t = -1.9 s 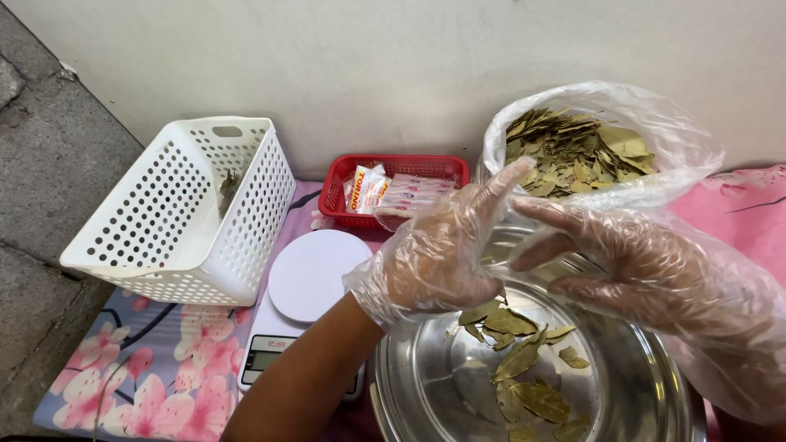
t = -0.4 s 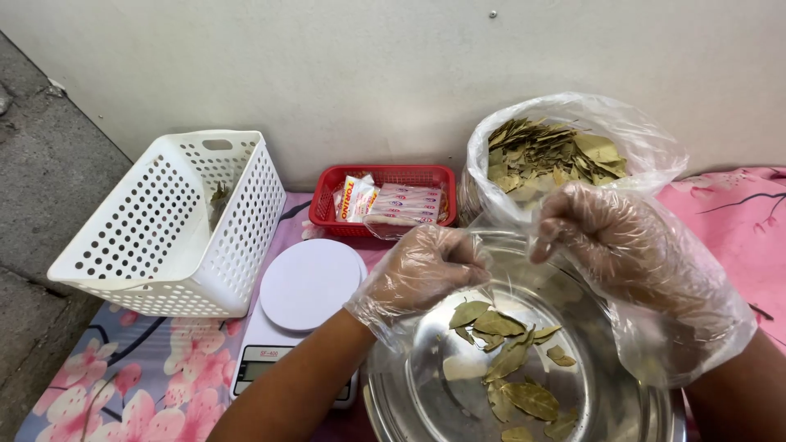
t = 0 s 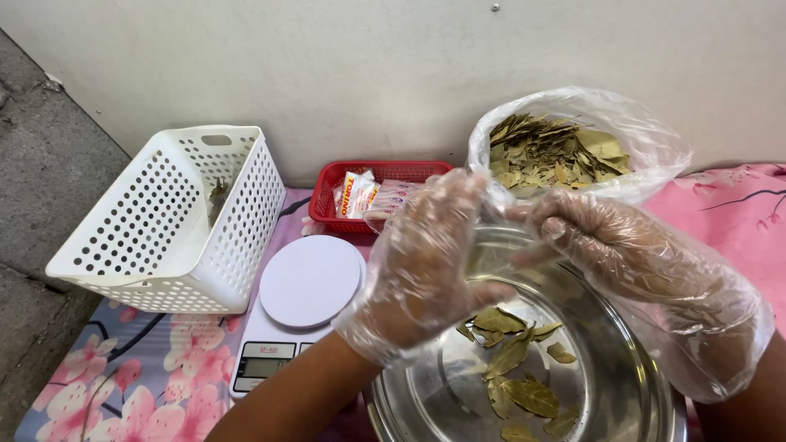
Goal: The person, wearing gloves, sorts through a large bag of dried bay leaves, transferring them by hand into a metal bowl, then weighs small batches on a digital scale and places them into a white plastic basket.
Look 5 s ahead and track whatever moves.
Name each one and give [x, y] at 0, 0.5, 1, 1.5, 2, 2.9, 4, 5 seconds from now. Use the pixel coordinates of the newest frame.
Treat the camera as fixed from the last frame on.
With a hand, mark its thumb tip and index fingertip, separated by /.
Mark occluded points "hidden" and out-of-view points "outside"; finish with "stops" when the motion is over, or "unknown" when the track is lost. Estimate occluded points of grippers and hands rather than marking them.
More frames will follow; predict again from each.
small clear plastic bag: [497, 246] [503, 265] [499, 278] [499, 276] [501, 284] [492, 277] [493, 276] [498, 277]
left hand: [520, 288]/[479, 175] [498, 290]/[498, 195] [506, 315]/[503, 206] [505, 304]/[505, 213] [499, 323]/[513, 222] [490, 318]/[509, 246] [489, 317]/[504, 243] [488, 319]/[505, 251]
right hand: [546, 231]/[516, 229] [548, 258]/[506, 245] [529, 279]/[478, 267] [517, 285]/[496, 283] [552, 311]/[497, 261] [529, 137]/[511, 125] [598, 153]/[574, 133] [589, 153]/[587, 140]

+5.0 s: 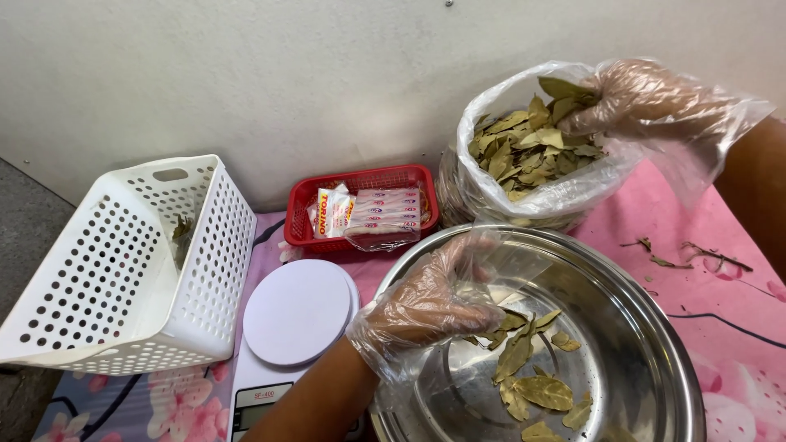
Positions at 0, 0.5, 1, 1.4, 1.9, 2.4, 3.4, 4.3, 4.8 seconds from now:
small clear plastic bag: [497, 275] [489, 270] [486, 271] [495, 268] [500, 272] [498, 270] [493, 268] [486, 259] [482, 269]
handful of dried bay leaves: [565, 101] [537, 158] [504, 186] [511, 192] [536, 228] [501, 265] [499, 262] hidden hidden
handful of dried bay leaves: hidden hidden hidden hidden hidden hidden [524, 140] [487, 222] [481, 253]
left hand: [495, 321]/[499, 247] [490, 316]/[496, 242] [495, 316]/[494, 234] [489, 316]/[509, 229] [479, 315]/[508, 249] [493, 323]/[508, 235] [480, 323]/[504, 235] [497, 310]/[502, 221] [497, 324]/[527, 215]
right hand: [564, 135]/[559, 122] [552, 190]/[544, 168] [496, 220]/[481, 214] [532, 229]/[499, 181] [570, 235]/[550, 227] [535, 194]/[504, 192] [531, 151]/[517, 145] [516, 207]/[489, 197] [490, 252]/[467, 254]

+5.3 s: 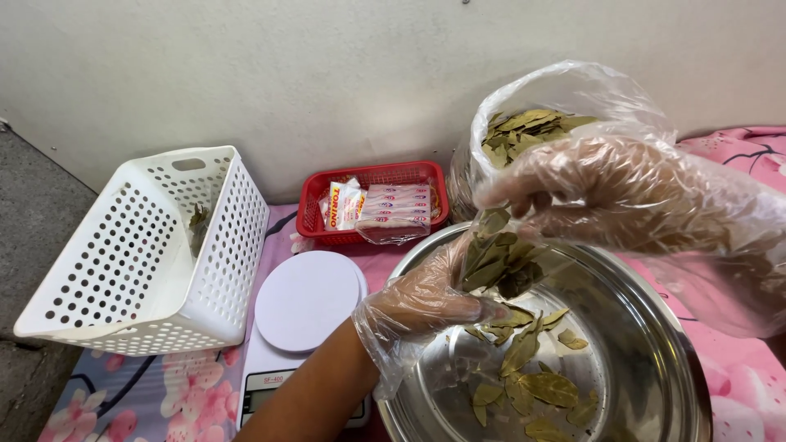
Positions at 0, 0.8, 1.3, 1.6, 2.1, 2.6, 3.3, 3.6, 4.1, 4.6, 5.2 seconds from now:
handful of dried bay leaves: hidden hidden [529, 142] [552, 119] [558, 133] [525, 214] [524, 218] [525, 221] [505, 237] hidden hidden
right hand: [523, 226]/[482, 198] [543, 134]/[531, 133] [539, 158]/[535, 156] [553, 135]/[560, 116] [585, 155]/[566, 151] [559, 231]/[542, 236] [571, 234]/[521, 200] [569, 225]/[552, 205] [511, 232]/[499, 241] [530, 246]/[515, 241] [534, 220]/[522, 222]

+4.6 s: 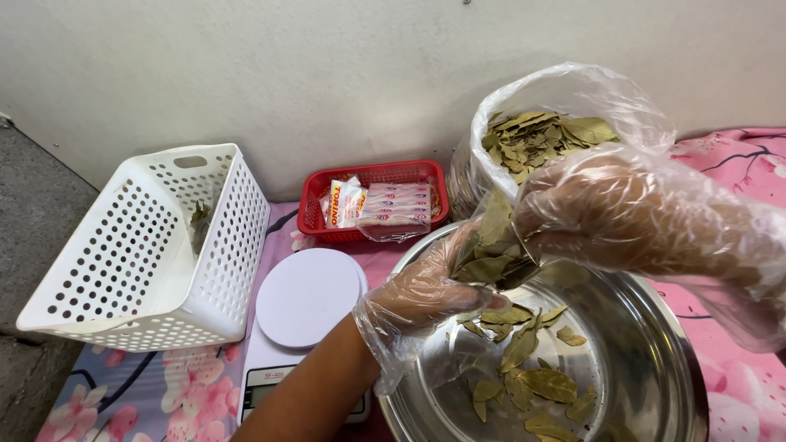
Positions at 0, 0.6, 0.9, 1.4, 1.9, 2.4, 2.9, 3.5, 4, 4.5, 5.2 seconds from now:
small clear plastic bag: [495, 253] [497, 251] [498, 249] [499, 248] [507, 248] [511, 258] [513, 278] [510, 301] [513, 304] [515, 302] [510, 285]
left hand: [503, 306]/[514, 221] [506, 306]/[519, 218] [502, 305]/[517, 217] [504, 307]/[515, 219] [503, 291]/[519, 233] [505, 259]/[495, 228] [513, 299]/[516, 293] [506, 281]/[494, 281] [496, 275]/[490, 287] [508, 293]/[513, 261] [478, 286]/[498, 270]
right hand: [530, 244]/[515, 239] [535, 218]/[523, 220] [536, 215]/[521, 225] [546, 217]/[525, 210] [542, 234]/[539, 237] [532, 244]/[520, 246] [526, 240]/[506, 239] [508, 282]/[496, 268] [562, 235]/[552, 233] [622, 199]/[610, 193] [530, 255]/[540, 274]

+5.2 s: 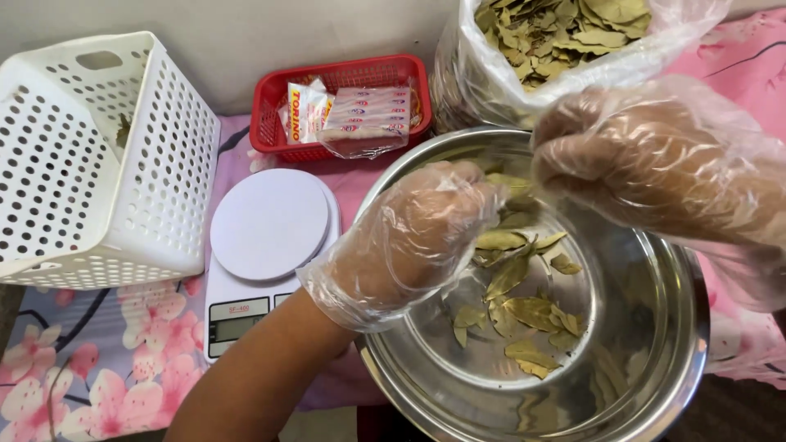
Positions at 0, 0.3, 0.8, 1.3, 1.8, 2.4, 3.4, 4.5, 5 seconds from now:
small clear plastic bag: [506, 209] [513, 238] [477, 232] [397, 237] [195, 195] [214, 247] [250, 225] [455, 247] [485, 223]
handful of dried bay leaves: [504, 252] [504, 252] [501, 253] [470, 240] [478, 235] [489, 232] [489, 236] [534, 292] [493, 219]
left hand: [466, 210]/[491, 190] [467, 238]/[487, 240] [486, 203]/[461, 227] [315, 204]/[362, 188] [209, 202]/[211, 195] [242, 316]/[235, 297] [289, 286]/[277, 222] [454, 319]/[434, 73] [486, 278]/[499, 185]
right hand: [534, 171]/[542, 194] [558, 199]/[548, 189] [543, 222]/[543, 234] [506, 240]/[499, 233] [528, 240]/[501, 212] [533, 244]/[503, 199] [535, 246]/[506, 203] [534, 202]/[512, 194] [521, 216]/[470, 172]

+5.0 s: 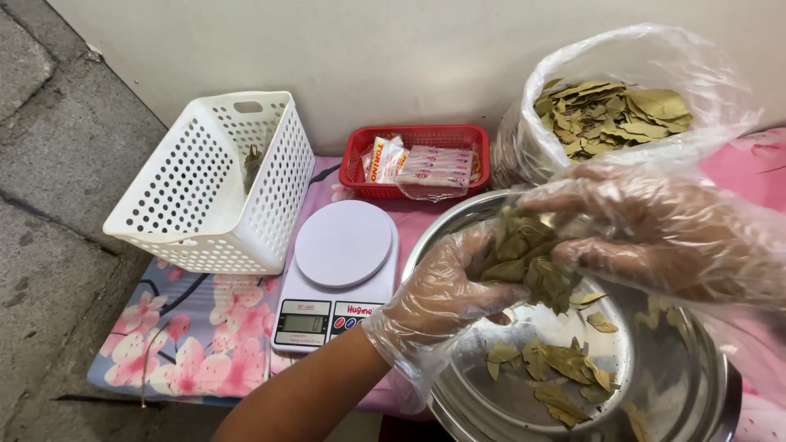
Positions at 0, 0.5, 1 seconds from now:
small clear plastic bag: [531, 258] [525, 294] [509, 279]
left hand: [526, 295]/[545, 228] [515, 258]/[531, 251] [491, 234]/[515, 215]
right hand: [561, 255]/[522, 217] [528, 260]/[497, 254] [529, 265]/[505, 252]

